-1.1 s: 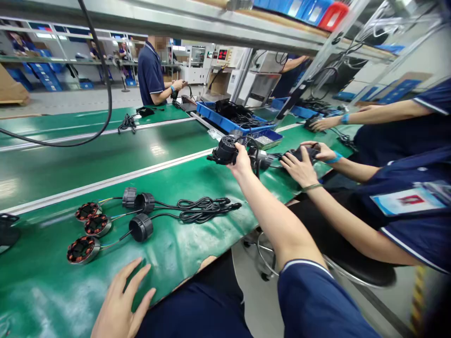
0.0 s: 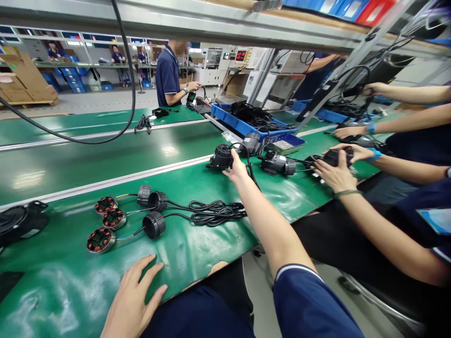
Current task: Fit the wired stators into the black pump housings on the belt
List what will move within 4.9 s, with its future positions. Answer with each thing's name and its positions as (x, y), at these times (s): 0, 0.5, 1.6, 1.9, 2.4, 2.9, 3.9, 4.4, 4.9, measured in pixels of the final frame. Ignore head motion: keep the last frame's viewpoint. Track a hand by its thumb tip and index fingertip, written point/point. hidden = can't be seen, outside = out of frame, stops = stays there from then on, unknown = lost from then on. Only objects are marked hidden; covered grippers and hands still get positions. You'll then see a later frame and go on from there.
black pump housing with bracket: hidden outside (11, 305) (29, 305) (42, 291) (68, 301) (80, 292) (68, 293) (99, 272)
copper stator with wired black cap: (101, 240) (101, 240) (101, 240) (98, 241) (112, 239) (115, 273) (116, 280) (113, 283) (128, 257)
left hand: (162, 286)/(161, 266) (151, 278)/(153, 266) unknown
right hand: (232, 149)/(228, 153) (183, 213)/(182, 196) (120, 235)/(125, 236) (92, 271)/(110, 258) (114, 247)/(109, 243) (103, 301)/(95, 293) (96, 315)/(99, 265) (97, 337)/(82, 277) (116, 282)/(116, 246)

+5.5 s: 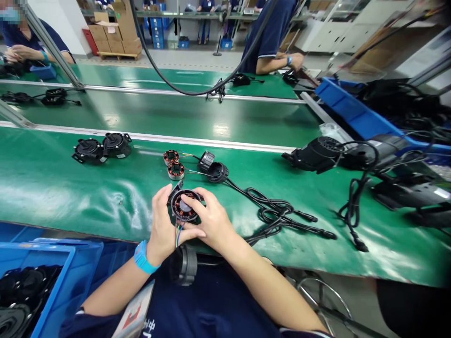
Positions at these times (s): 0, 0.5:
black pump housing with bracket: (183, 205) (173, 192)
copper stator with wired black cap: (187, 206) (177, 195)
left hand: (203, 230)/(170, 186) (191, 202)/(167, 199)
right hand: (182, 218)/(182, 197) (192, 272)/(174, 254)

